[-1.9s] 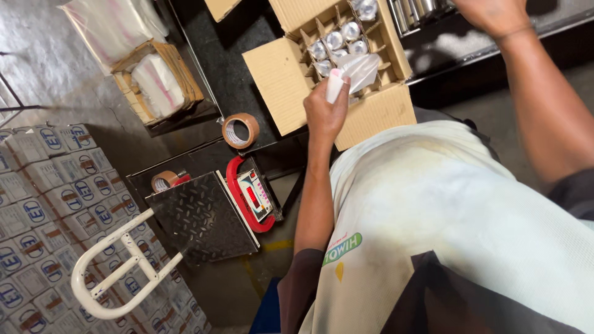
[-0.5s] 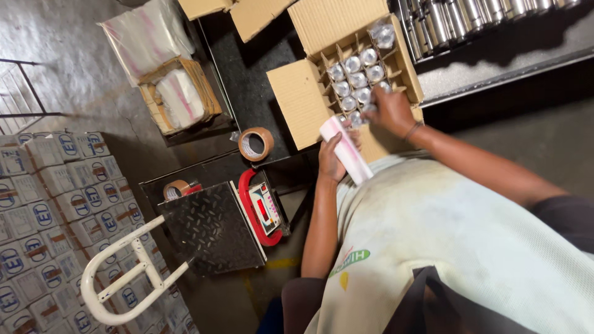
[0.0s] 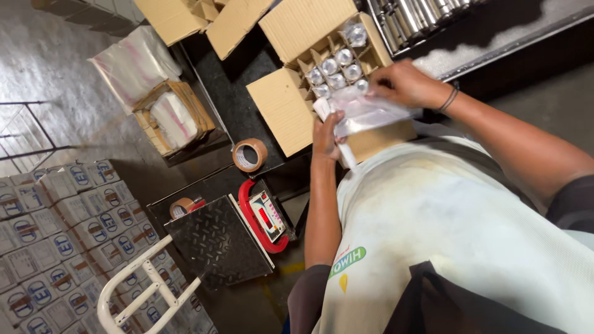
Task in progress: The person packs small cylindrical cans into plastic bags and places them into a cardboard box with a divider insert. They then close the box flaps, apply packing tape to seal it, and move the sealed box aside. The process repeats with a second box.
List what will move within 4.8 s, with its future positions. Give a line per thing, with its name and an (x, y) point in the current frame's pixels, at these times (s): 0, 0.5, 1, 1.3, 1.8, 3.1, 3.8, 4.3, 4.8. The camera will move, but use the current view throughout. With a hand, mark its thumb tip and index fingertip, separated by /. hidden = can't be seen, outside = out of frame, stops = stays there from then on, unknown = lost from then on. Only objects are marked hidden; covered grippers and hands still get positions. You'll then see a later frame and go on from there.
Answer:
bundle of folded plastic bags: (334, 132) (331, 112) (366, 120) (338, 163) (333, 154) (343, 110) (343, 143) (333, 166) (347, 140)
clear plastic bag: (369, 109) (360, 100) (365, 105) (329, 114) (324, 106) hidden hidden hidden hidden
clear plastic bag: hidden hidden hidden hidden hidden (366, 92) (354, 123) (316, 90) hidden
small steel can: hidden hidden (381, 93) (335, 106) (324, 106) hidden hidden hidden hidden
small steel can: hidden hidden hidden hidden hidden outside (370, 127) (316, 90) hidden
left hand: (343, 108)/(343, 107) (343, 109)/(341, 110) (361, 113)/(360, 107) (320, 140)/(326, 144) (326, 136)/(331, 128) (355, 100)/(351, 105) (327, 120)/(331, 118) (320, 145)/(322, 142) (326, 119)/(328, 111)
right hand: (371, 90)/(373, 85) (420, 16)/(454, 0) (379, 111)/(377, 102) (334, 112)/(332, 109) (320, 114)/(314, 103) outside (359, 110)/(349, 115) (314, 103)/(311, 100) (339, 102)/(348, 102)

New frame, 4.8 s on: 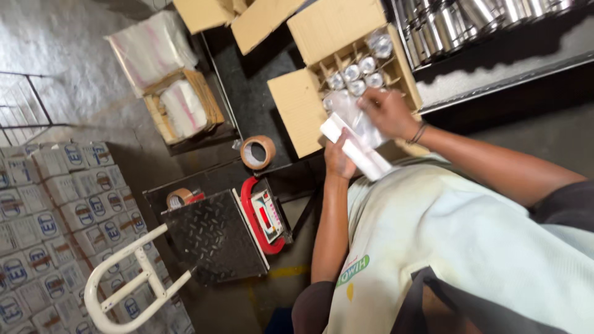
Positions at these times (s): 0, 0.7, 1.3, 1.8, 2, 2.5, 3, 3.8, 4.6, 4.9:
bundle of folded plastic bags: (356, 148) (345, 119) (340, 151) (344, 171) (341, 177) (344, 177) (339, 177) (353, 145) (342, 120) (377, 122)
clear plastic bag: (353, 113) (371, 104) (348, 114) (332, 93) (331, 95) (333, 97) (336, 100) hidden hidden hidden
small steel can: hidden (464, 26) (356, 110) (333, 92) (332, 94) (334, 96) (337, 99) hidden hidden hidden
small steel can: hidden hidden hidden hidden hidden hidden hidden hidden (453, 29) (379, 104)
left hand: (338, 125)/(341, 117) (356, 114)/(351, 113) (328, 125)/(333, 127) (330, 147)/(335, 153) (326, 154)/(331, 160) (330, 155)/(334, 159) (326, 154)/(330, 159) (344, 118)/(346, 114) (355, 112)/(350, 115) (377, 117)/(376, 108)
right hand: (354, 109)/(362, 111) (458, 37)/(472, 28) (345, 97)/(346, 105) (324, 91)/(319, 85) (322, 85)/(315, 72) (321, 81)/(314, 73) (335, 96)/(341, 94) (364, 99)/(368, 100) (438, 37)/(458, 29) (395, 117)/(385, 102)

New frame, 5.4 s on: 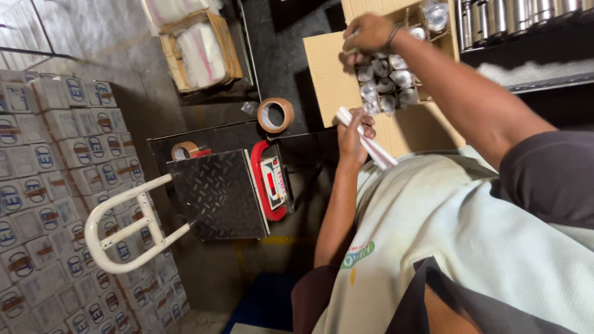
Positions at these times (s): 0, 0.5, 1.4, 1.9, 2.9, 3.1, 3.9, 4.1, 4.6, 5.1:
bundle of folded plastic bags: (366, 138) (386, 122) (361, 93) (415, 99) (385, 118) (387, 84) (382, 79) (391, 82) (372, 127) (392, 114)
clear plastic bag: hidden hidden hidden hidden (396, 83) (404, 94) (411, 83) (408, 76) (410, 12) hidden
small steel can: hidden hidden hidden (409, 80) (374, 32) stops
small steel can: hidden hidden hidden hidden hidden hidden (496, 35) (427, 89) (418, 12) (392, 21)
left hand: (358, 111)/(362, 113) (372, 97)/(375, 83) (377, 94)/(368, 101) (413, 90)/(410, 81) (379, 88)/(379, 81) (398, 88)/(394, 90) (397, 70)/(391, 80) (412, 83)/(406, 78) (370, 93)/(374, 93) (381, 85)/(386, 77)
right hand: (345, 48)/(349, 30) (387, 86)/(394, 85) (473, 57)/(510, 28) (427, 100)/(426, 84) (408, 72)/(410, 74) (413, 99)/(421, 73) (505, 40)/(497, 60) (449, 93)/(453, 90) (406, 26)/outside (417, 66)/(420, 72)

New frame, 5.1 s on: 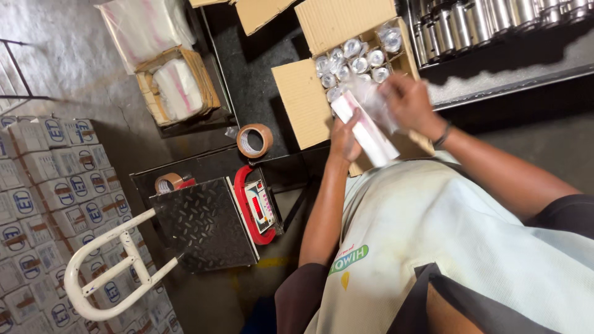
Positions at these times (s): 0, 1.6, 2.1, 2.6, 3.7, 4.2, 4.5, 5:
bundle of folded plastic bags: (365, 130) (350, 150) (348, 130) (340, 107) (355, 142) (376, 120) (366, 101) (358, 111)
clear plastic bag: (373, 100) (353, 48) hidden hidden hidden hidden hidden hidden
clear plastic bag: hidden hidden hidden hidden hidden (382, 102) (390, 112) (384, 102)
left hand: (351, 104)/(355, 96) (349, 124)/(353, 122) (357, 104)/(359, 102) (351, 109)/(347, 111) (362, 120)/(365, 115) (372, 101)/(370, 90) (378, 109)/(377, 111) (368, 112)/(361, 111)

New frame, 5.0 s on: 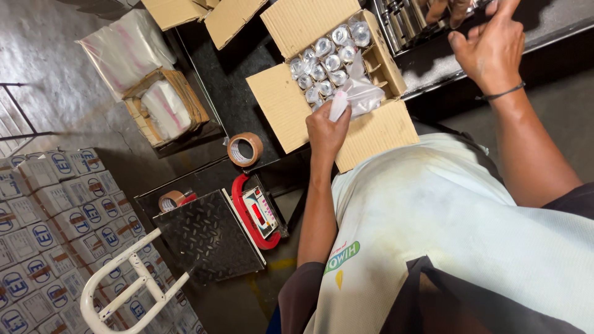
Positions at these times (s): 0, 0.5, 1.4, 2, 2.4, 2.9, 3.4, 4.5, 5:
bundle of folded plastic bags: (339, 105) (351, 98) (349, 136) (352, 92) (341, 100) (356, 117) (349, 137) (341, 99) (337, 101)
clear plastic bag: (363, 93) (378, 79) (385, 92) hidden hidden hidden hidden hidden hidden
clear plastic bag: hidden hidden hidden (373, 100) (366, 87) (379, 105) (383, 78) hidden hidden
clear plastic bag: hidden hidden hidden hidden hidden hidden hidden (369, 92) (360, 84)
small steel can: hidden (445, 11) (385, 94) (387, 93) (387, 93) hidden hidden hidden hidden
small steel can: hidden hidden hidden hidden (436, 16) (385, 98) (388, 76) hidden hidden
left hand: (349, 104)/(342, 104) (362, 93)/(357, 92) (349, 118)/(353, 110) (369, 94)/(365, 92) (350, 94)/(346, 101) (360, 93)/(368, 97) (347, 107)/(349, 108) (355, 102)/(354, 100) (348, 95)/(348, 95)
right hand: (456, 32)/(486, 9) (445, 11)/(453, 20) (391, 91)/(385, 81) (384, 102)/(386, 80) (431, 28)/(451, 18) (388, 97)/(380, 90) (400, 86)/(385, 69) (377, 101)/(376, 70) (399, 73)/(398, 95)

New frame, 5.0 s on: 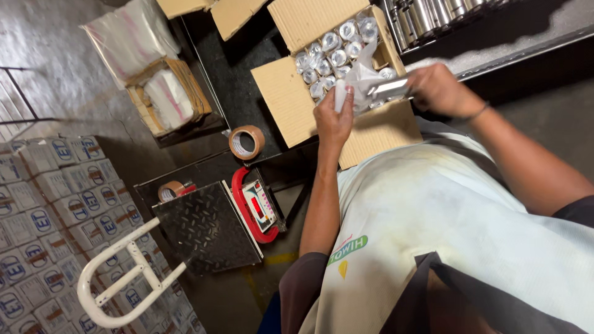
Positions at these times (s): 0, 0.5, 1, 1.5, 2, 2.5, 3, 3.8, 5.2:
cardboard box with dividers: (347, 67) (347, 67) (347, 67) (347, 67) (347, 67) (347, 67) (347, 67) (353, 78) (352, 111)
bundle of folded plastic bags: (341, 96) (347, 126) (350, 119) (361, 122) (353, 91) (339, 136) (342, 141) (335, 133) (331, 110)
clear plastic bag: (365, 79) (374, 54) hidden hidden hidden hidden hidden hidden hidden
clear plastic bag: hidden hidden hidden (379, 101) (375, 78) (371, 78) (368, 42) hidden hidden
small steel can: (390, 89) (380, 56) (380, 62) (380, 62) (380, 62) hidden hidden hidden hidden
small steel can: hidden hidden hidden hidden (426, 59) (387, 78) (372, 41) hidden hidden
left hand: (352, 90)/(352, 90) (346, 95)/(353, 99) (342, 101)/(342, 93) (371, 98)/(368, 95) (366, 86)/(364, 89) (335, 105)/(341, 115) (344, 114)/(351, 121) (347, 137)/(343, 127) (337, 96)/(329, 73)
right hand: (404, 70)/(403, 92) (376, 67)/(379, 49) (363, 101)/(369, 87) (386, 104)/(376, 80) (432, 59)/(431, 61) (388, 86)/(390, 65) (358, 36)/(374, 32) (413, 97)/(394, 105) (406, 92)/(414, 56)

